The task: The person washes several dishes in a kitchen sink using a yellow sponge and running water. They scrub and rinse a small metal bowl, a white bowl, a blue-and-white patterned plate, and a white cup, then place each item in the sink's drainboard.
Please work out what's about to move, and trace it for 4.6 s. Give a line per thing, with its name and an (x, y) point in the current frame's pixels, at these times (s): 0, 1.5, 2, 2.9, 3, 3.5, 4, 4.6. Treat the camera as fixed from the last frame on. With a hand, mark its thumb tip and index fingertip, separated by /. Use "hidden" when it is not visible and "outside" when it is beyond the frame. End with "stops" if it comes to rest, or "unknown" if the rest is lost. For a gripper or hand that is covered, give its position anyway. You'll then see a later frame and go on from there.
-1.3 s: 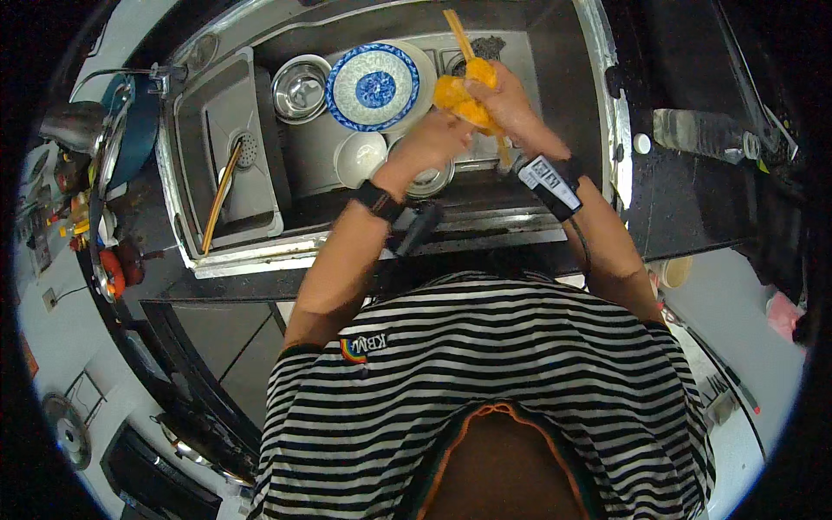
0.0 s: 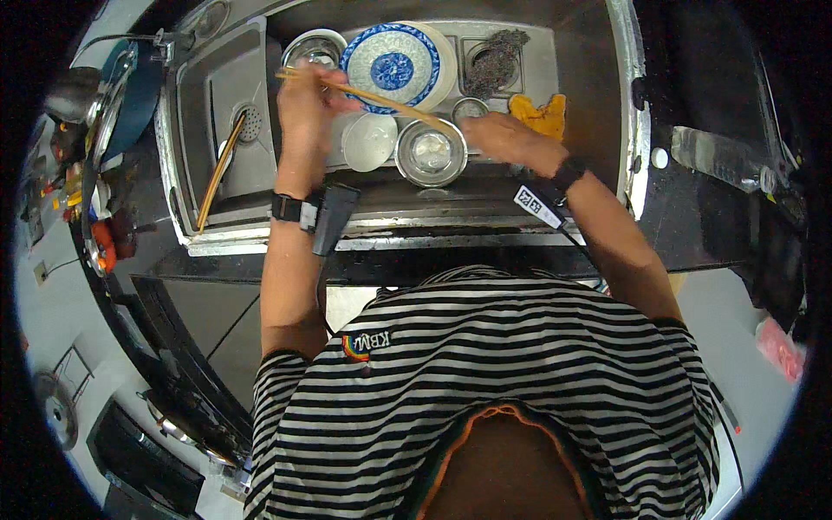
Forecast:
yellow sponge cloth: (539, 116) (533, 115) (460, 91) (462, 122) (456, 150) (446, 139) (464, 55) (470, 89)
pair of wooden chopsticks: (368, 97) (327, 127) stops
perforated metal drain strainer cup: (471, 113) (401, 111) (428, 109) (456, 86) (467, 93) (438, 68) (471, 97) (437, 77)
left hand: (303, 60)/(327, 73) (375, 81)/(399, 87) (414, 74)/(431, 86) (457, 55)/(462, 60) (464, 58)/(468, 63) (418, 31)/(438, 39) (459, 56)/(469, 67) (427, 50)/(441, 44)
right hand: (471, 140)/(476, 137) (519, 122)/(522, 110) (480, 104)/(473, 84) (455, 132)/(449, 103) (448, 136)/(447, 102) (467, 153)/(453, 125) (476, 77)/(473, 46) (469, 103)/(470, 58)

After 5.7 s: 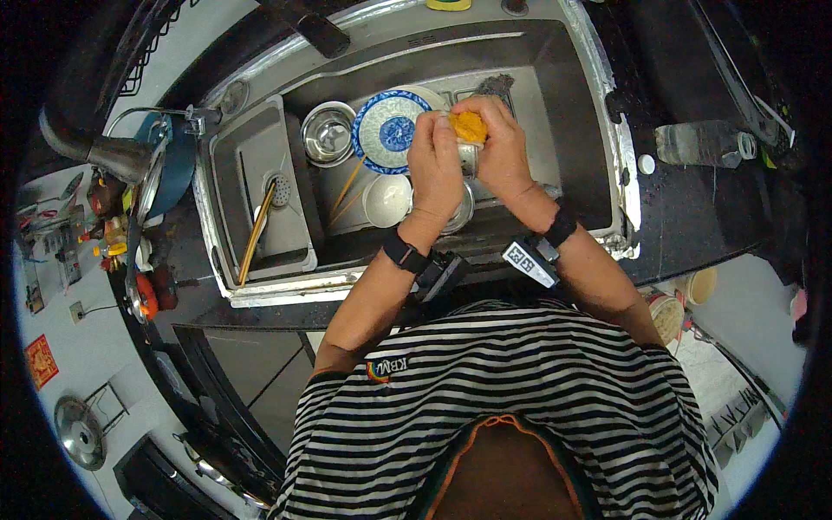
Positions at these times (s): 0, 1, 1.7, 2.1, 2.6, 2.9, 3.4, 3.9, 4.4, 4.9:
yellow sponge cloth: (467, 126) (484, 158) (464, 136) (453, 148) (479, 125) (473, 132) (499, 176) stops
perforated metal drain strainer cup: (465, 153) (460, 153) (467, 172) (463, 181) (466, 163) (460, 171) (388, 192) (268, 184) (318, 193) (469, 129)
metal faucet spout: (120, 157) (120, 157) (120, 157) (120, 157) (120, 157) (120, 157) (120, 157) (120, 157) (183, 147) (382, 8)
left hand: (441, 122)/(448, 121) (454, 125)/(459, 124) (443, 133)/(465, 132) (443, 149)/(457, 143) (440, 157)/(454, 150) (435, 161)/(451, 158) (359, 193)/(376, 184) (247, 193)/(256, 179) (295, 196)/(305, 186) (458, 113)/(463, 111)
right hand: (472, 130)/(463, 109) (470, 159)/(475, 144) (472, 140)/(483, 119) (466, 148)/(476, 131) (475, 145)/(488, 131) (470, 157)/(483, 140) (348, 48)/(323, 10) (236, 121)/(219, 76) (168, 143)/(179, 121) (486, 25)/(453, 27)

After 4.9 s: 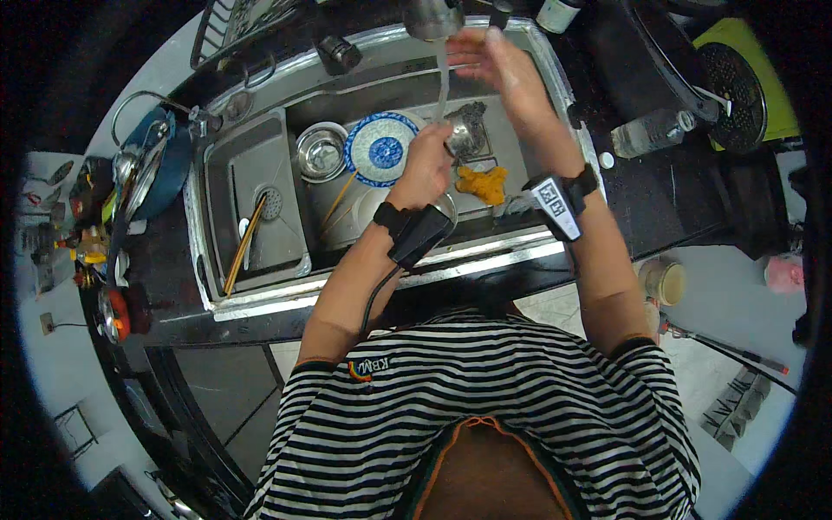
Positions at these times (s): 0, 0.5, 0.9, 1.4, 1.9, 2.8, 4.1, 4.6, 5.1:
perforated metal drain strainer cup: (456, 139) (429, 141) (442, 143) (437, 141) (446, 174) (460, 155) (443, 173) (440, 167) (434, 174)
steel wool scrubber: (469, 126) (469, 126) (469, 126) (469, 126) (469, 126) (469, 126) (458, 135) (490, 203) (492, 206)
left hand: (447, 125)/(451, 124) (430, 137)/(435, 137) (373, 87)/(365, 84) (364, 46)/(353, 44) (431, 162)/(440, 159) (443, 144)/(457, 145) (437, 156)/(427, 160) (432, 151)/(428, 157) (420, 159)/(433, 167)
right hand: (484, 42)/(456, 46) (432, 112)/(420, 126) (452, 117)/(438, 125) (442, 115)/(430, 118) (438, 153)/(441, 151) (464, 132)/(462, 127) (464, 125)/(464, 111) (483, 192)/(474, 189) (451, 173)/(451, 181)

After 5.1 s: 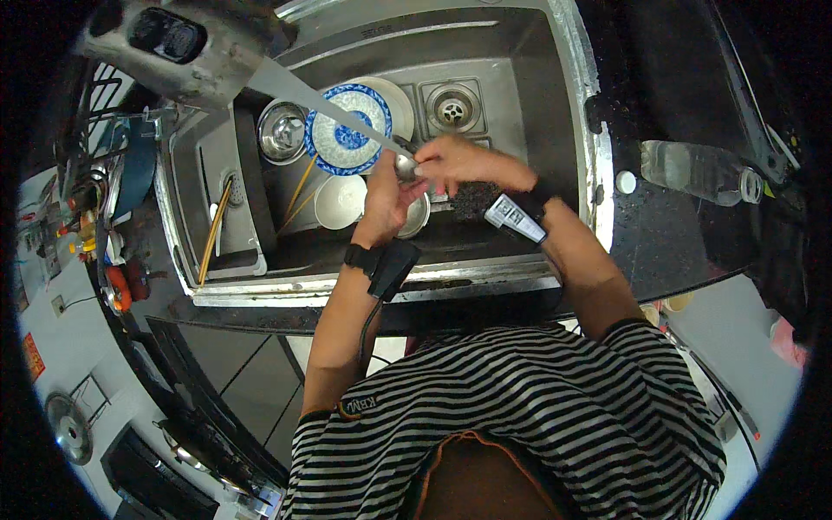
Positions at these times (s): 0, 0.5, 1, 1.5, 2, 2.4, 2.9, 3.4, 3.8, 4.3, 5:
yellow sponge cloth: (468, 172) (467, 174) (492, 89) (495, 113) stops
perforated metal drain strainer cup: (404, 162) (394, 179) (399, 187) (388, 214) (357, 242) (362, 243) stops
steel wool scrubber: (474, 201) (474, 201) (474, 201) (462, 165) (448, 106) (465, 106) (481, 106) (495, 107) hidden hidden hidden
left hand: (386, 146)/(405, 152) (374, 164)/(389, 165) (389, 175)/(392, 171) (379, 204)/(375, 192) (363, 252)/(341, 225) (373, 257)/(348, 227) stops
right hand: (421, 167)/(424, 173) (473, 175)/(470, 164) (514, 85)/(519, 75) (473, 169)/(467, 154) (457, 124)/(454, 116) (454, 132)/(461, 125) (456, 120)/(458, 121) (457, 123)/(459, 122) (462, 109)/(464, 108) (466, 112)/(469, 112) (458, 105)/(456, 102)

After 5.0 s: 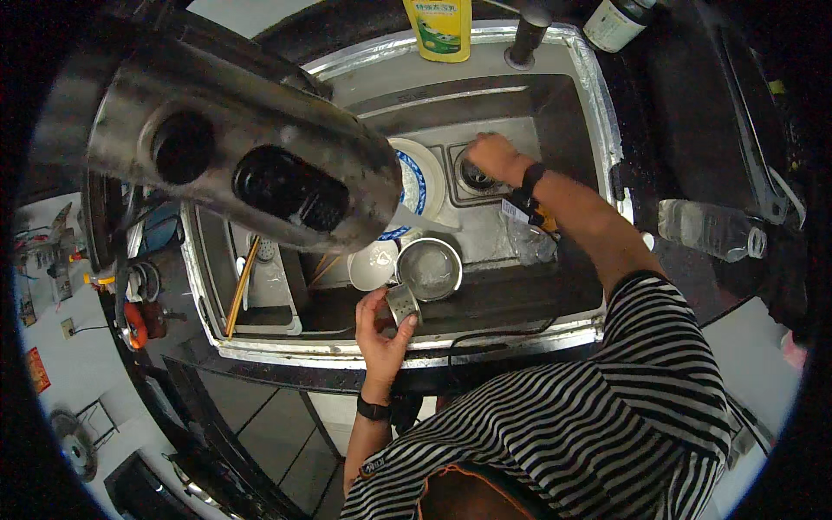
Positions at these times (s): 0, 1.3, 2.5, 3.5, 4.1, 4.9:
perforated metal drain strainer cup: (402, 304) (403, 306) (403, 304) (444, 227) (466, 199) (479, 172)
left hand: (413, 318)/(387, 291) (415, 319)/(388, 293) (410, 315)/(385, 290) (426, 214)/(439, 217) (433, 213)/(442, 218) (404, 267)/(406, 260)
right hand: (482, 164)/(480, 160) (480, 171)/(482, 169) (518, 174)/(523, 169) (527, 204)/(529, 199) (466, 198)/(470, 203) (496, 224)/(494, 209)

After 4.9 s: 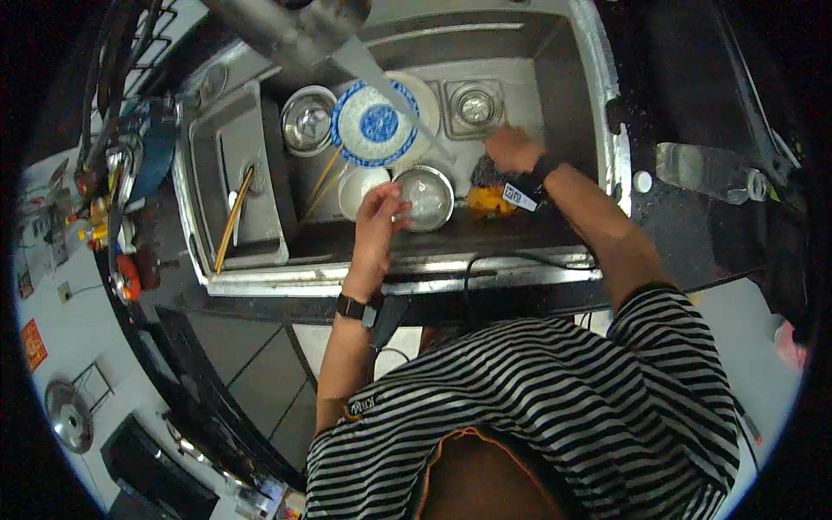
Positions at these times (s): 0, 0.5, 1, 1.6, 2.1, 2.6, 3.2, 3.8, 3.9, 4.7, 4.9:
yellow sponge cloth: (491, 199) (491, 199) (491, 199) (491, 199) (485, 199) (494, 174) (483, 173) (479, 143) (437, 133) (458, 132) (439, 135)
small steel bowl: (424, 199) (424, 199) (426, 195) (437, 132) (457, 131) (438, 150) (429, 189) (403, 160) (418, 162) (435, 148) (411, 121)
left hand: (394, 191)/(397, 186) (401, 206)/(397, 194) (401, 170)/(400, 160) (422, 122)/(439, 129) (445, 124)/(447, 128) (435, 146)/(436, 143) (440, 193)/(447, 171) (403, 173)/(410, 148) (420, 167)/(428, 145) (433, 161)/(433, 132) (422, 132)/(431, 122)
right hand: (492, 162)/(490, 147) (416, 147)/(424, 155) (448, 181)/(451, 178) (458, 144)/(459, 123) (502, 186)/(507, 182) (502, 178)/(509, 168) (428, 128)/(437, 122) (479, 107)/(473, 96) (428, 141)/(431, 119) (467, 94)/(451, 99) (434, 130)/(458, 109)

